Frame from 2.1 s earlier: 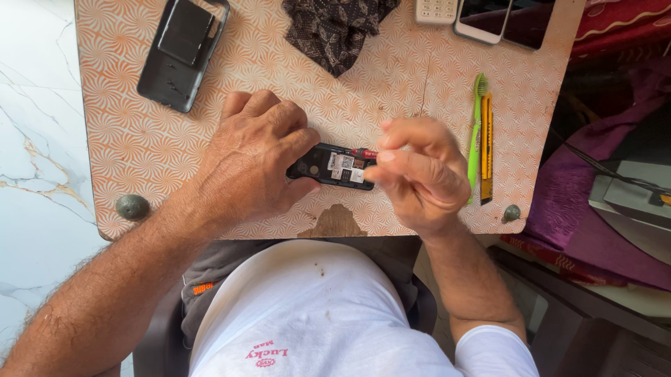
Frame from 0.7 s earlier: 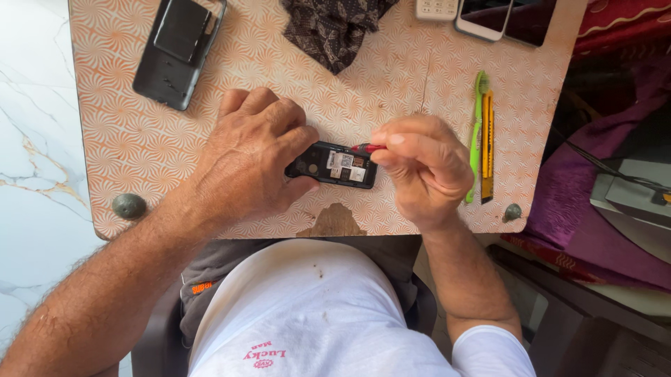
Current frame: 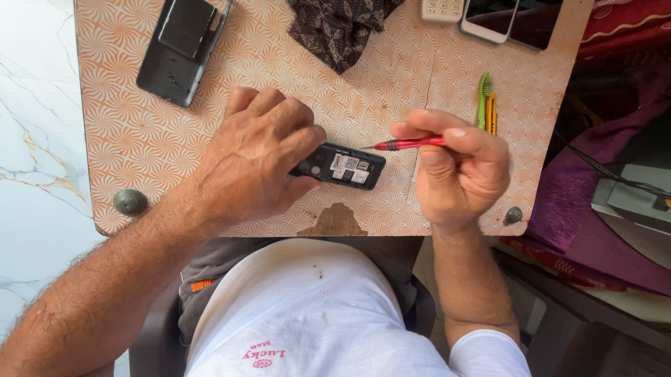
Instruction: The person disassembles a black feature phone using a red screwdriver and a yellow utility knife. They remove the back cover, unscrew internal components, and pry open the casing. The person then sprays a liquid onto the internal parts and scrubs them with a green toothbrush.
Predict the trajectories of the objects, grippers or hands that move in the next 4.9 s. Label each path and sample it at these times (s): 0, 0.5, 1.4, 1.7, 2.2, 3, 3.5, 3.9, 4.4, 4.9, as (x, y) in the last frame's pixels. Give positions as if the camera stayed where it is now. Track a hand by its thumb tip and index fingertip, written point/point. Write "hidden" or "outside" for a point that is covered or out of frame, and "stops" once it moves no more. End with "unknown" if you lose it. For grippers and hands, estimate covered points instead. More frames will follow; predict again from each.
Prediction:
black feature phone: (335, 165) (316, 119) (337, 134) (352, 129) (351, 120) (340, 152) (335, 153) (340, 159) (339, 166) (342, 170)
red screwdriver: (409, 143) (453, 135) (446, 128) stops
left hand: (314, 189)/(323, 141) (298, 141)/(299, 136) (313, 139)/(311, 123) (323, 167)/(329, 146) (310, 159)/(338, 129) (334, 200)/(336, 186) (331, 199)/(335, 190) (335, 203)/(335, 198) (349, 211)/(334, 199) (349, 215)/(332, 198)
right hand: (426, 143)/(453, 121) (482, 177)/(527, 163) (356, 182)/(401, 98) (357, 129)/(385, 62) (359, 115)/(377, 48) (344, 119)/(317, 94) (338, 123)/(312, 103) (346, 127)/(320, 104) (340, 137)/(312, 112) (343, 139)/(315, 115)

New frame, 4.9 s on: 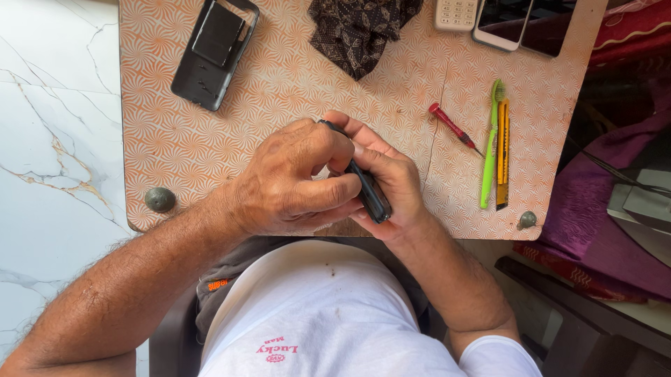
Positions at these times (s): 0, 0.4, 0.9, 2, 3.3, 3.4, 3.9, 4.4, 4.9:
black feature phone: (356, 171) (364, 155) (351, 150) (354, 162) (359, 169) (359, 165) (348, 155) (343, 152) (342, 146)
flat yellow metal blade: (503, 160) (503, 160) (503, 160) (503, 160) (503, 160) (503, 160) (503, 160) (503, 160) (488, 154)
left hand: (363, 212)/(348, 194) (364, 230)/(342, 120) (351, 211)/(340, 109) (345, 219)/(355, 119) (352, 185)/(367, 101) (351, 183)/(367, 98) (342, 176)/(353, 92) (339, 170)/(354, 85) (336, 165)/(347, 81)
right hand: (357, 142)/(331, 121) (381, 131)/(363, 105) (361, 209)/(358, 124) (358, 217)/(359, 111) (353, 223)/(372, 113) (354, 216)/(373, 109) (347, 206)/(367, 102) (353, 192)/(400, 109) (483, 195)/(502, 171)

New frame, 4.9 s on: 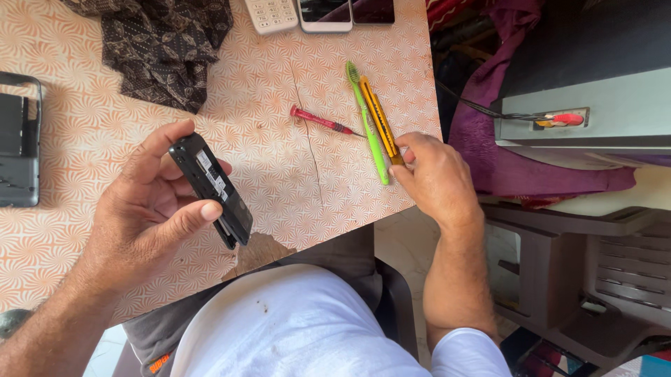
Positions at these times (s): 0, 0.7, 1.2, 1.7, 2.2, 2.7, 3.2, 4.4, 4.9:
black feature phone: (212, 190) (226, 189) (213, 188) (225, 185) (222, 191) (218, 188) (218, 187) (203, 170) (203, 171)
flat yellow metal blade: (383, 127) (436, 167) (304, 161) (355, 171) (323, 159) (319, 160) (310, 151) (296, 176) (293, 178)
left hand: (213, 211)/(188, 124) (226, 207)/(196, 119) (212, 205)/(178, 116) (232, 201)/(193, 118) (241, 206)/(187, 125) (238, 202)/(175, 124) (241, 203)/(175, 119) (217, 179)/(151, 109) (225, 190)/(156, 106)
right hand: (394, 168)/(399, 140) (443, 196)/(434, 170) (296, 172)/(286, 150) (301, 186)/(292, 186) (273, 179)/(279, 158) (271, 179)/(280, 141) (261, 173)/(264, 153) (237, 196)/(246, 157) (239, 196)/(245, 158)

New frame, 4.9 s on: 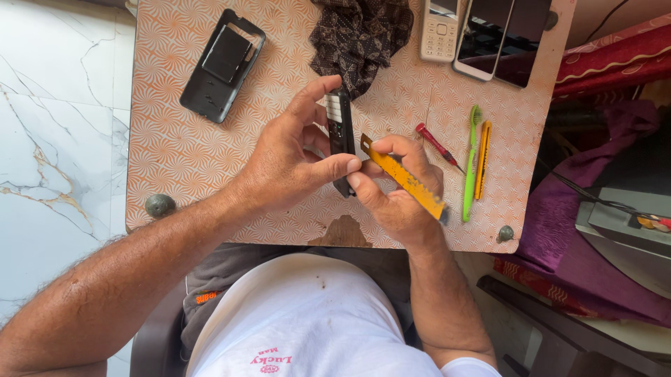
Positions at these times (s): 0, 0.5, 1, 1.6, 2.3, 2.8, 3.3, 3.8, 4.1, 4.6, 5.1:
black feature phone: (342, 142) (343, 140) (346, 149) (345, 148) (351, 154) (346, 148) (349, 151) stops
flat yellow metal blade: (405, 179) (423, 181) (418, 197) (414, 193) (410, 198) (428, 183) (445, 192) (440, 161) (430, 148) (412, 175) (415, 179)
left hand: (355, 164)/(335, 79) (351, 161)/(333, 77) (355, 171)/(340, 84) (356, 172)/(336, 83) (357, 178)/(345, 88) (355, 174)/(340, 84) (351, 175)/(342, 85) stops
right hand: (355, 175)/(379, 146) (388, 178)/(390, 151) (391, 180)/(389, 164) (385, 171)/(388, 155) (384, 169)/(383, 162) (393, 163)/(398, 149) (404, 174)/(412, 165) (395, 163)/(399, 148) (388, 153)/(391, 140) (376, 160)/(384, 146) (377, 163)/(386, 152)

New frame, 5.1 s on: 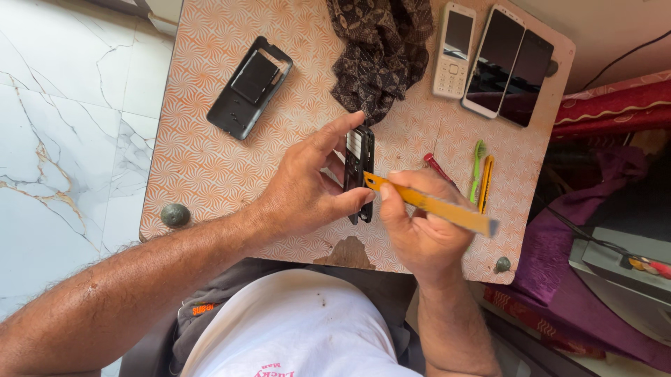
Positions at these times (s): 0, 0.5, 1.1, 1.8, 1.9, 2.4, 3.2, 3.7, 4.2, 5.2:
flat yellow metal blade: (430, 204) (478, 183) (476, 178) (468, 184) stops
left hand: (365, 195)/(362, 111) (366, 193)/(361, 109) (356, 197)/(355, 108) (353, 194)/(356, 108) (352, 194)/(355, 107) (353, 194)/(358, 109) (355, 194)/(358, 111) (343, 193)/(378, 151) (355, 212)/(368, 157) (351, 161)/(344, 108)
right hand: (388, 185)/(398, 175) (423, 183)/(449, 161) (468, 198)/(482, 184) (349, 213)/(375, 164) (350, 211)/(376, 161) (350, 209)/(372, 152) (360, 210)/(370, 168) (403, 197)/(368, 175) (422, 189)/(384, 161) (348, 224)/(364, 162)

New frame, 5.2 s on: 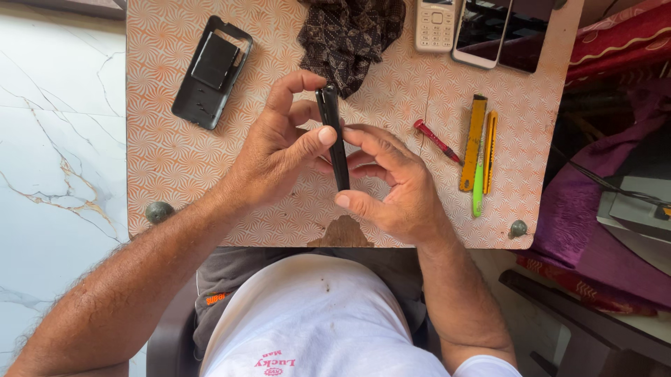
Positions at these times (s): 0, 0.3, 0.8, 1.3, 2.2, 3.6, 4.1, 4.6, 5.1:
flat yellow metal blade: (473, 143) (473, 143) (473, 143) (517, 142) (420, 149) (408, 154) (399, 159) (405, 162) (395, 169)
left hand: (331, 135)/(320, 79) (336, 129)/(328, 86) (326, 135)/(308, 94) (333, 133)/(324, 92) (339, 131)/(319, 88) (339, 133)/(322, 95) stops
right hand: (339, 201)/(347, 134) (347, 199)/(351, 138) (464, 160)/(488, 139) (513, 151)/(544, 118) (386, 146)/(401, 131) (369, 157)/(373, 141) (366, 153)/(370, 142) (371, 161)/(376, 151) (365, 164)/(368, 152)

